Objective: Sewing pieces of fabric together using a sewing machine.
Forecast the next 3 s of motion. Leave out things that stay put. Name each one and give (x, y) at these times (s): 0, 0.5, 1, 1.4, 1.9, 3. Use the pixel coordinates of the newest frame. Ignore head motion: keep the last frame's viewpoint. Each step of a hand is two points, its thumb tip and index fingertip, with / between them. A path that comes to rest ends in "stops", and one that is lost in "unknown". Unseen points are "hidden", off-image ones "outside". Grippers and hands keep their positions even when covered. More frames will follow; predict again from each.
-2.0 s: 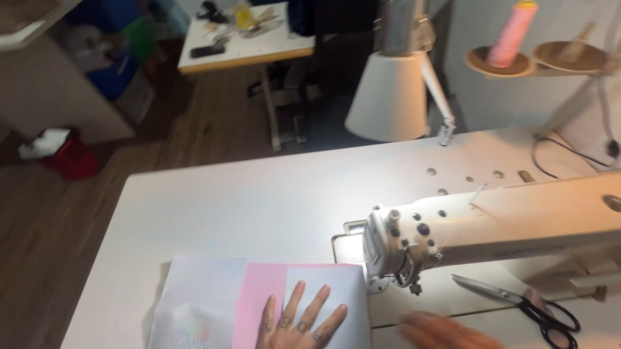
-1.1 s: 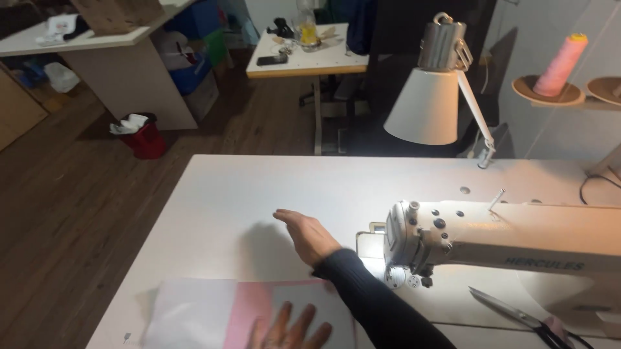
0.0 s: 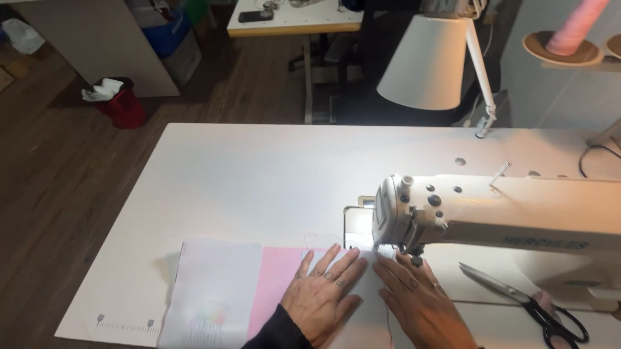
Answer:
right hand: (383, 297)/(379, 265) (384, 293)/(378, 261) (382, 293)/(376, 260) (383, 289)/(376, 259) (382, 289)/(376, 259) (571, 295)/(588, 294)

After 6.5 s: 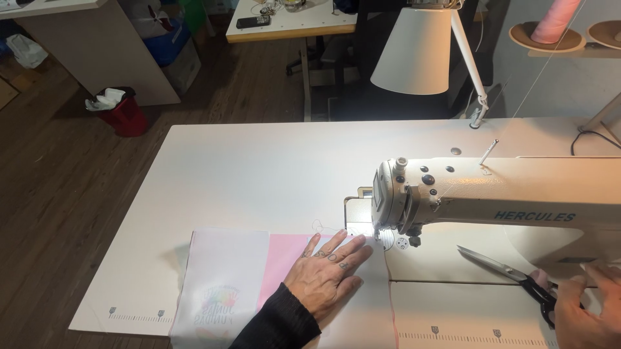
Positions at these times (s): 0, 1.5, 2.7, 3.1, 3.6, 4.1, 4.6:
pink, white and black fabric piece: (279, 295) (280, 272) (277, 280) (272, 279) (273, 285) (279, 291) (269, 301)
left hand: (359, 281)/(367, 248) (354, 264)/(361, 230) (354, 260)/(361, 226) (347, 269)/(353, 234) (360, 252)/(339, 220) (348, 235)/(334, 235) (331, 257)/(315, 252)

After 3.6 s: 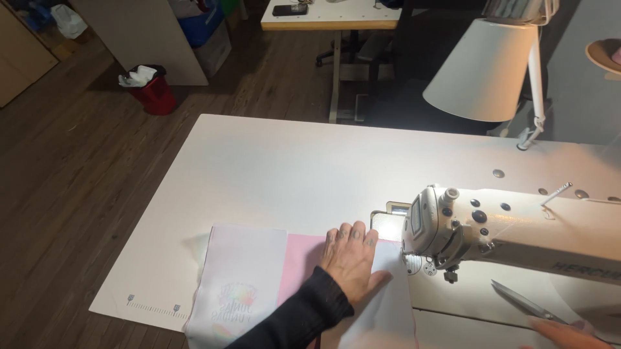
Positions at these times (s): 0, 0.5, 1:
pink, white and black fabric piece: (294, 296) (298, 300) (289, 312)
left hand: (388, 274)/(368, 236) (376, 253)/(360, 249) (357, 275)/(340, 267)

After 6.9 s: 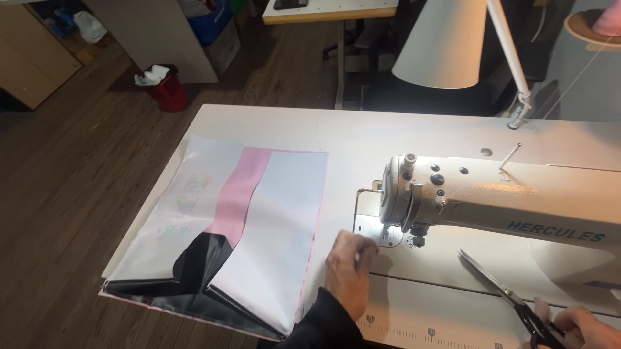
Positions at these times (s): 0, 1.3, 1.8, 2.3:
pink, white and black fabric piece: (229, 236) (229, 236) (229, 236) (203, 236)
black-handled scissors: (511, 298) (494, 285) (490, 280) (490, 280)
left hand: (369, 248)/(374, 252) (342, 309)/(350, 322) unknown
right hand: (588, 336)/(595, 318) (491, 320)/(510, 297) (417, 333)/(413, 301) (346, 319)/(333, 300)

